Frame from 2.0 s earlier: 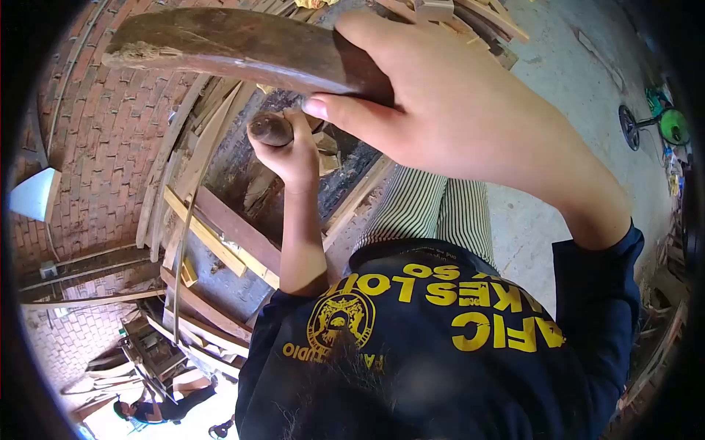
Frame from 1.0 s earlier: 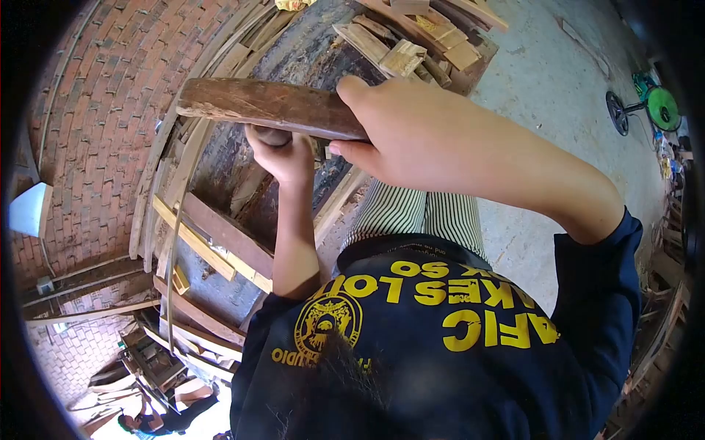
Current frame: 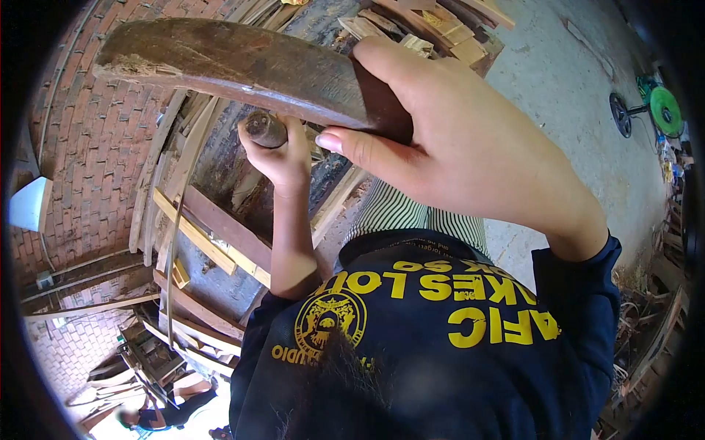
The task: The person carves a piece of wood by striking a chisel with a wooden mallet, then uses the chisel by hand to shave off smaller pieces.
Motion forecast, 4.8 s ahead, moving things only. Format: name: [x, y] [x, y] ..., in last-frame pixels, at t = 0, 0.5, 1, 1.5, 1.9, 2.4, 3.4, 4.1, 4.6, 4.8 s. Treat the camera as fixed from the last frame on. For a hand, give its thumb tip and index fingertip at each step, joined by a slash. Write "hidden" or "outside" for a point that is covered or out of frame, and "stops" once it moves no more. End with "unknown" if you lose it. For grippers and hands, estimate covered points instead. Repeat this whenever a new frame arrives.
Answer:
dark wooden mallet bar: [256, 66] [248, 112] [246, 48] [223, 77] [244, 126] [219, 84] [241, 109] [226, 110] [224, 118] [222, 118]
wooden-handled chisel: [267, 129] [276, 142] [251, 136] [260, 132] [275, 148] [254, 128] [270, 136] [267, 148] [265, 153] [266, 153]
left hand: [284, 112]/[267, 114] [301, 123]/[257, 109] [272, 116]/[259, 122] [282, 117]/[263, 114] [302, 125]/[274, 112] [277, 108]/[255, 104] [298, 117]/[265, 104] [293, 133]/[260, 117] [293, 137]/[264, 120] [293, 139]/[264, 122]
right hand: [347, 140]/[368, 96] [332, 151]/[344, 117] [322, 131]/[349, 96] [308, 145]/[328, 92] [327, 154]/[339, 117] [305, 127]/[319, 83] [324, 146]/[338, 111] [307, 156]/[332, 116] [308, 162]/[333, 126] [303, 165]/[329, 126]

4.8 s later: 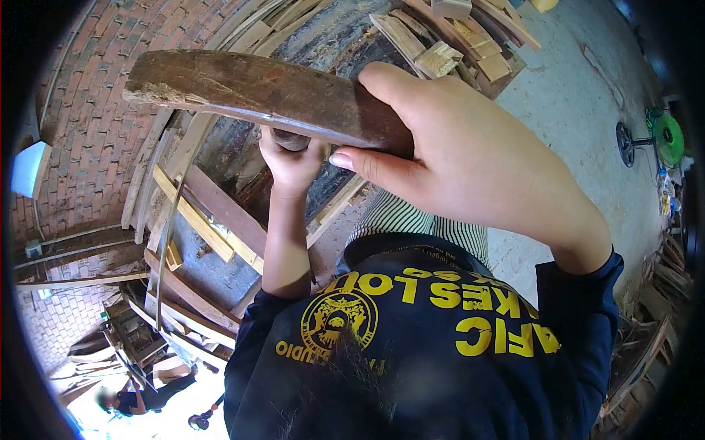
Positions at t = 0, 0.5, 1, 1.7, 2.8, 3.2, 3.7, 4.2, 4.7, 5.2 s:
dark wooden mallet bar: [271, 91] [226, 76] [245, 42] [240, 52] [254, 93] [226, 89] [262, 68] [342, 72] [338, 189] [367, 83]
wooden-handled chisel: [291, 140] [285, 134] [283, 131] [283, 120] [278, 130] [279, 127] [251, 119] [282, 152] [266, 212] [269, 197]
small pale wood block: [328, 144] [328, 144] [328, 144] [328, 144] [328, 144] [328, 144] [328, 144] [304, 154] [285, 204] [289, 192]
left hand: [321, 128]/[292, 106] [318, 121]/[296, 107] [308, 122]/[293, 119] [312, 115]/[296, 109] [308, 119]/[285, 101] [310, 117]/[287, 100] [282, 108]/[268, 103] [307, 163]/[283, 158] [284, 211]/[258, 215] [287, 195]/[260, 195]
right hand: [355, 157]/[388, 120] [331, 147]/[347, 96] [325, 134]/[351, 82] [330, 124]/[345, 70] [343, 155]/[366, 112] [325, 143]/[340, 104] [357, 141]/[371, 87] [415, 157]/[432, 121] [382, 217]/[390, 196] [392, 125]/[407, 118]

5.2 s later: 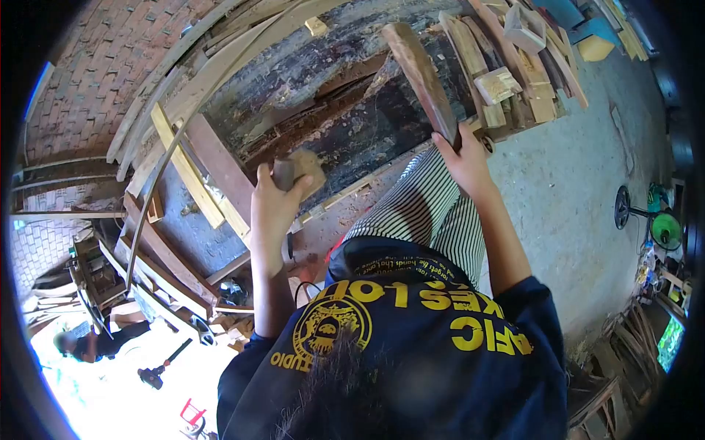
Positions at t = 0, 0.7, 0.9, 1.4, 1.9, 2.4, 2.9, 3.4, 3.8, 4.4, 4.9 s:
dark wooden mallet bar: [424, 82] [449, 139] [447, 140] [450, 140] [374, 97] [237, 139] [247, 94] [293, 98] [298, 154] [340, 122] [298, 156]
wooden-handled chisel: [284, 174] [276, 162] [287, 135] [297, 133] [281, 151] [283, 145] [284, 139] stops
small pale wood block: [306, 173] [331, 162] stops
left hand: [307, 178]/[273, 167] [310, 124]/[292, 135] [315, 106]/[305, 121] [318, 108]/[311, 118] [307, 119]/[273, 115] [307, 117]/[281, 95] [329, 124]/[283, 98] [328, 130]/[300, 117] [345, 130]/[306, 100] [322, 133]/[305, 121] [333, 141]/[313, 114]
right hand: [436, 136]/[451, 132] [451, 192]/[465, 190] [451, 194]/[466, 192] [451, 193]/[466, 192] [466, 241]/[484, 162] [386, 247]/[443, 178] [368, 211]/[408, 158] [391, 210]/[436, 161] [378, 212]/[408, 176] [427, 236]/[465, 184] [371, 219]/[404, 183]

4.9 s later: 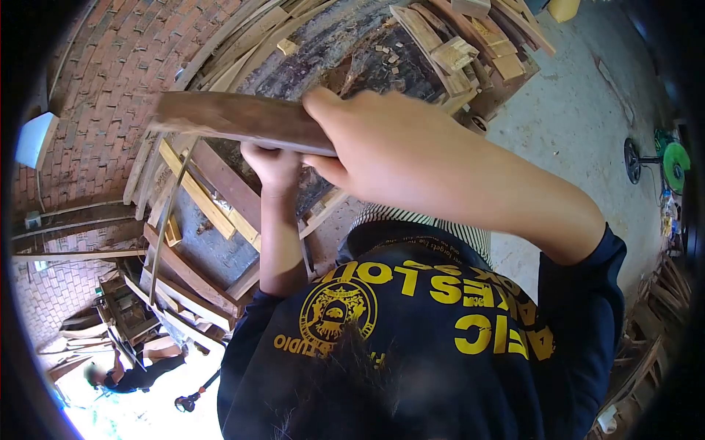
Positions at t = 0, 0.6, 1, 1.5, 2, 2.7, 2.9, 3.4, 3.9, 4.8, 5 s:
dark wooden mallet bar: [245, 119] [253, 88] [241, 100] [243, 123] [259, 99] [189, 102] [245, 126] [245, 120] [280, 56] [418, 144] [418, 147]
wooden-handled chisel: [262, 134] [263, 134] [273, 144] [269, 147] [272, 135] [266, 135] [268, 137] [274, 140] [224, 140] [236, 172] [238, 190]
left hand: [300, 128]/[280, 110] [293, 120]/[270, 105] [297, 125]/[274, 111] [302, 128]/[278, 114] [295, 121]/[276, 111] [296, 118]/[275, 103] [295, 116]/[286, 109] [301, 123]/[287, 112] [249, 134]/[236, 131] [263, 157]/[246, 152] [235, 183]/[233, 169]
right hand: [311, 158]/[332, 126] [338, 147]/[355, 110] [319, 167]/[339, 124] [325, 174]/[345, 134] [338, 150]/[360, 117] [300, 180]/[333, 137] [327, 166]/[346, 135] [316, 157]/[333, 124] [353, 135]/[381, 94] [435, 196]/[453, 191] [431, 200]/[448, 198]

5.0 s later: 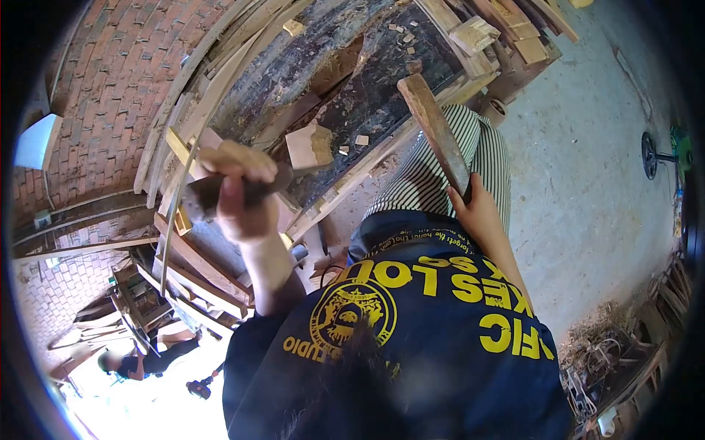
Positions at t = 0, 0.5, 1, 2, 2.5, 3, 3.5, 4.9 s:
dark wooden mallet bar: [436, 132] [435, 132] [430, 124] [240, 131] [209, 66] [280, 32] [283, 110] [427, 147]
wooden-handled chisel: [237, 190] [280, 133] [276, 115] [280, 133] [249, 125] [271, 119] [254, 136] [237, 197]
left hand: [232, 184]/[231, 166] [311, 118]/[305, 121] [308, 106]/[301, 112] [312, 121]/[289, 95] [277, 103]/[270, 106] [289, 93]/[286, 105] [272, 102]/[260, 99] [260, 177]/[240, 178]
right hand: [449, 190]/[467, 188] [450, 190]/[469, 187] [453, 184]/[468, 178] [333, 164]/[352, 122] [323, 146]/[367, 87] [386, 145]/[430, 89] [371, 164]/[394, 124] [445, 201]/[464, 196]

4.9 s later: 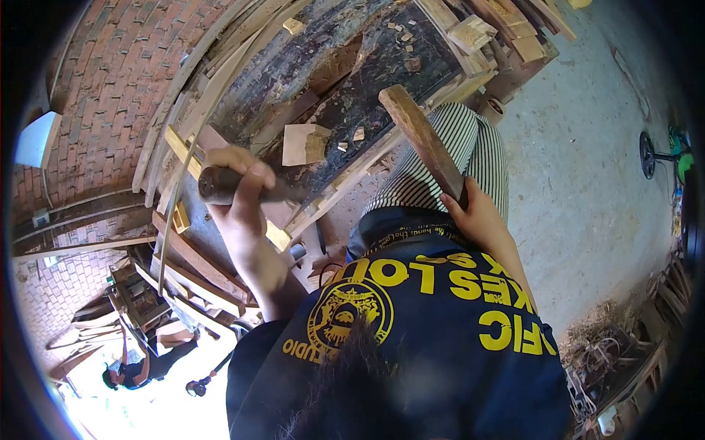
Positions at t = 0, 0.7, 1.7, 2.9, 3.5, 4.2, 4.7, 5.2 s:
dark wooden mallet bar: [425, 143] [426, 144] [289, 47] [211, 81] [212, 77] [238, 134] [231, 139] [236, 132]
wooden-handled chisel: [237, 187] [280, 148] [258, 125] [245, 130] hidden hidden hidden [244, 147]
left hand: [261, 168]/[241, 169] [309, 126]/[300, 132] [285, 93]/[269, 87] [251, 110]/[247, 96] [274, 107]/[263, 95] [272, 113]/[257, 107] [275, 114]/[252, 108] [271, 117]/[258, 111]
right hand: [444, 196]/[462, 192] [446, 200]/[464, 194] [400, 171]/[429, 86] [439, 199]/[450, 160] [307, 152]/[333, 110] [323, 180]/[345, 141] [303, 169]/[320, 135] [319, 166]/[328, 127]

